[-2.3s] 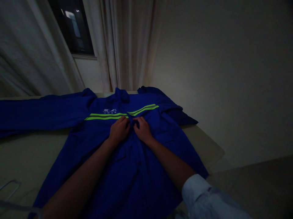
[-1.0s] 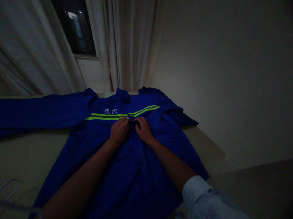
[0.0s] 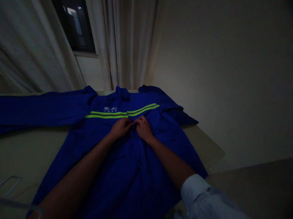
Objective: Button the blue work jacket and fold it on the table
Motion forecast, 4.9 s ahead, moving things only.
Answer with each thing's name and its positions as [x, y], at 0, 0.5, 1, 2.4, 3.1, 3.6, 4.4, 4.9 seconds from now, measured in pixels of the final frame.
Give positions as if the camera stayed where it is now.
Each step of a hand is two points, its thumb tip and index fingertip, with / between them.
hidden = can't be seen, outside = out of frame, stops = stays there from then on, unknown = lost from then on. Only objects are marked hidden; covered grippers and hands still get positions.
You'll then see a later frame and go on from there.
blue work jacket with green stripes: [130, 142] [130, 142] [129, 143] [129, 145] [129, 145] [129, 146] stops
left hand: [131, 124]/[131, 125] [130, 122]/[130, 122] [127, 118]/[128, 118] [129, 138]/[132, 138] [131, 138]/[131, 143] [131, 139]/[131, 141] [131, 142]/[133, 143] [130, 139]/[130, 142]
right hand: [138, 124]/[132, 125] [138, 123]/[133, 121] [136, 144]/[136, 141] [136, 136]/[134, 136] [136, 137]/[135, 137] [135, 137]/[134, 136] stops

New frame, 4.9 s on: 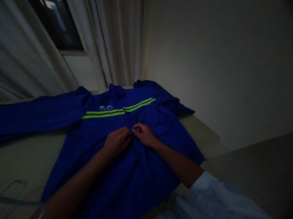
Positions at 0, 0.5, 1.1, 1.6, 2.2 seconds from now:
left hand: [129, 135]/[129, 137] [132, 134]/[131, 133] [130, 134]/[128, 136] [130, 134]/[129, 135] [134, 140]/[132, 139]
right hand: [132, 131]/[132, 131] [132, 132]/[131, 132] [131, 132]/[131, 133] [132, 131]/[132, 130] [148, 154]/[144, 151]

